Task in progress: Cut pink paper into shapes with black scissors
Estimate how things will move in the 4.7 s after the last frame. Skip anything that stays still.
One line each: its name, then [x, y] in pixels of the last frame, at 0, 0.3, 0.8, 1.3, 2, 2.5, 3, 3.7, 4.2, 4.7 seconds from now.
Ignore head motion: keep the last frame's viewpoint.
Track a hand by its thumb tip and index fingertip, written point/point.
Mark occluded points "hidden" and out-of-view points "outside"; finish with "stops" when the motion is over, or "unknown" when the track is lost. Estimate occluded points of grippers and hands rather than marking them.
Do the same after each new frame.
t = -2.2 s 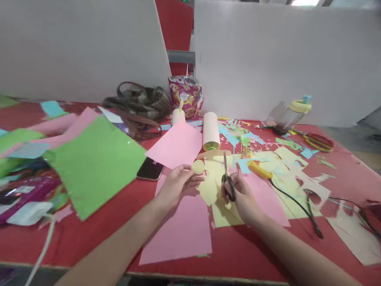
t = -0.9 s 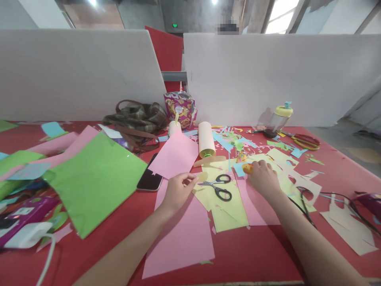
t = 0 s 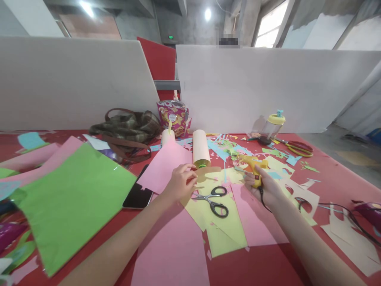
yellow hot glue gun: [254, 167] [249, 169] [249, 166] [237, 178] [220, 195] [218, 194] [217, 192] [218, 193] [218, 192] [224, 188]
left hand: [196, 179]/[198, 182] [194, 176]/[196, 179] [196, 175]/[198, 179] [194, 177]/[197, 181] [188, 175]/[191, 176] stops
right hand: [253, 165]/[254, 176] [246, 170]/[250, 182] [244, 177]/[247, 182] unknown

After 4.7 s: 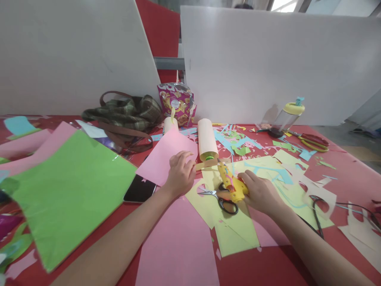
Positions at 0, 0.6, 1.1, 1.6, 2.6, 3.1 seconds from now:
yellow hot glue gun: [233, 183] [246, 169] [255, 176] stops
left hand: [193, 167]/[196, 168] [198, 168]/[199, 170] [206, 169]/[206, 171] [205, 166]/[204, 164] [204, 167]/[206, 162] [203, 170]/[206, 166]
right hand: [245, 189]/[240, 182] [248, 176]/[253, 171] [220, 172]/[219, 172] [217, 165]/[217, 169] [217, 161]/[219, 165] [215, 174]/[214, 174]

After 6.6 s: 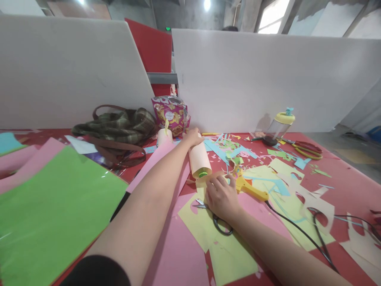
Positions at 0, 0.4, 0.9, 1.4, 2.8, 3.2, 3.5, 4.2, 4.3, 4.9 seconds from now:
yellow hot glue gun: [249, 188] [249, 188] [249, 188] [249, 188] [239, 182] [240, 181] [252, 173] [258, 172] [257, 172] [265, 178]
cream paper tube with green tip and propeller: [199, 157] [199, 157] [201, 155] [218, 128] [187, 163] [193, 173] [201, 172] [217, 165] [220, 166] [214, 166]
small pink paper sheet: [156, 165] [156, 165] [156, 165] [156, 165] [156, 165] [156, 165] [156, 165] [156, 165] [156, 165] [166, 180]
left hand: [201, 137]/[198, 134] [202, 135]/[194, 129] [208, 149]/[194, 135] [218, 141]/[214, 117] [202, 172]/[203, 156] [209, 184]/[210, 163] [208, 183]/[216, 162] [225, 171]/[224, 153] [227, 170]/[224, 151] [174, 158]/[166, 148]
right hand: [210, 189]/[208, 187] [209, 188]/[206, 175] [208, 189]/[204, 178] [206, 193]/[200, 184] [245, 184]/[242, 178] [250, 190]/[243, 180] [263, 182]/[257, 173] [264, 179]/[261, 174] [264, 180]/[261, 174] [223, 227]/[215, 222]

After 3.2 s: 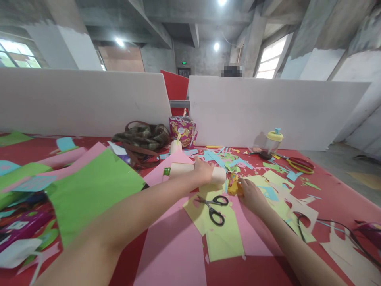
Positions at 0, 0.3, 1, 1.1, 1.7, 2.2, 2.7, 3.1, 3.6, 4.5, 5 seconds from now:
black scissors: [213, 207] [213, 207] [213, 207] [213, 207] [210, 207] [213, 205] [220, 198] [232, 194] [232, 185] stops
yellow hot glue gun: [235, 185] [246, 179] [251, 179] [251, 179] [257, 183] stops
cream paper tube with green tip and propeller: [196, 172] [202, 172] [215, 168] [217, 169] [212, 165] stops
small pink paper sheet: [164, 171] [164, 171] [164, 171] [164, 171] [177, 174] [176, 158] [187, 171] [202, 209] [207, 215] [203, 210] [203, 206]
left hand: [209, 183]/[210, 168] [208, 182]/[215, 167] [223, 175]/[222, 161] [224, 174]/[222, 159] [182, 163]/[177, 154] [171, 142]/[172, 141] [173, 168]/[171, 157] [184, 193]/[177, 175] [191, 203]/[197, 192] [188, 202]/[194, 197] [182, 198]/[190, 202]
right hand: [243, 193]/[238, 185] [255, 187]/[250, 180] [256, 185]/[255, 181] [256, 186]/[254, 181] [217, 215]/[211, 211] [221, 210]/[216, 205] [226, 202]/[222, 202] [236, 193]/[233, 192] [229, 196]/[229, 180] [228, 198]/[226, 204] [227, 201]/[230, 207]

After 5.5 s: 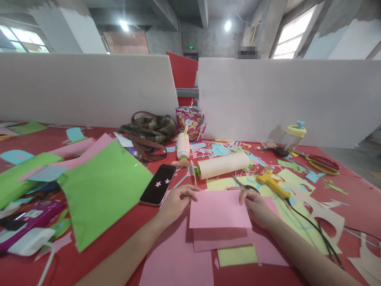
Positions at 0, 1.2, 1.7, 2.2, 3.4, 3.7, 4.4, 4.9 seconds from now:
black scissors: [246, 188] [246, 188] [246, 188] [246, 188] [245, 187] [245, 189] [249, 187] [236, 179]
small pink paper sheet: [220, 214] [215, 213] [214, 204] [209, 204] [202, 168] [199, 167] [193, 159] [208, 179]
left hand: [192, 197]/[197, 204] [194, 191]/[194, 190] [199, 201]/[199, 186] [193, 195]/[195, 189] [193, 186]/[194, 185] [191, 185]/[192, 182] [185, 179]/[186, 181] [209, 207]/[212, 206]
right hand: [240, 201]/[245, 207] [237, 200]/[233, 188] [239, 198]/[236, 191] [235, 198]/[233, 203] [245, 192]/[244, 194] [248, 194]/[247, 195] [257, 195]/[258, 197] [228, 185]/[240, 187]

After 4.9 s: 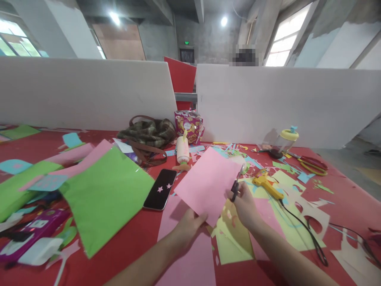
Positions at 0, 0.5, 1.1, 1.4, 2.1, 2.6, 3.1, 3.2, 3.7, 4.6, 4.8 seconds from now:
black scissors: [235, 188] [239, 182] [234, 199] [232, 201] [232, 203] [231, 204] [229, 206] [228, 207] [228, 208] [229, 205] [229, 205]
small pink paper sheet: [209, 185] [214, 193] [197, 157] [198, 156] [201, 158] [202, 162] stops
left hand: [210, 212]/[213, 210] [197, 197]/[203, 195] [189, 168]/[190, 164] [192, 165]/[193, 160] [194, 166]/[193, 163] [195, 169]/[194, 165] stops
right hand: [227, 190]/[238, 192] [233, 189]/[243, 185] [236, 200]/[233, 202] [230, 202]/[230, 205] [231, 203]/[231, 207] [230, 203]/[230, 209] [228, 203]/[231, 210] [227, 204]/[231, 211] [225, 207]/[231, 209] [231, 204]/[231, 209] [232, 204]/[231, 209]

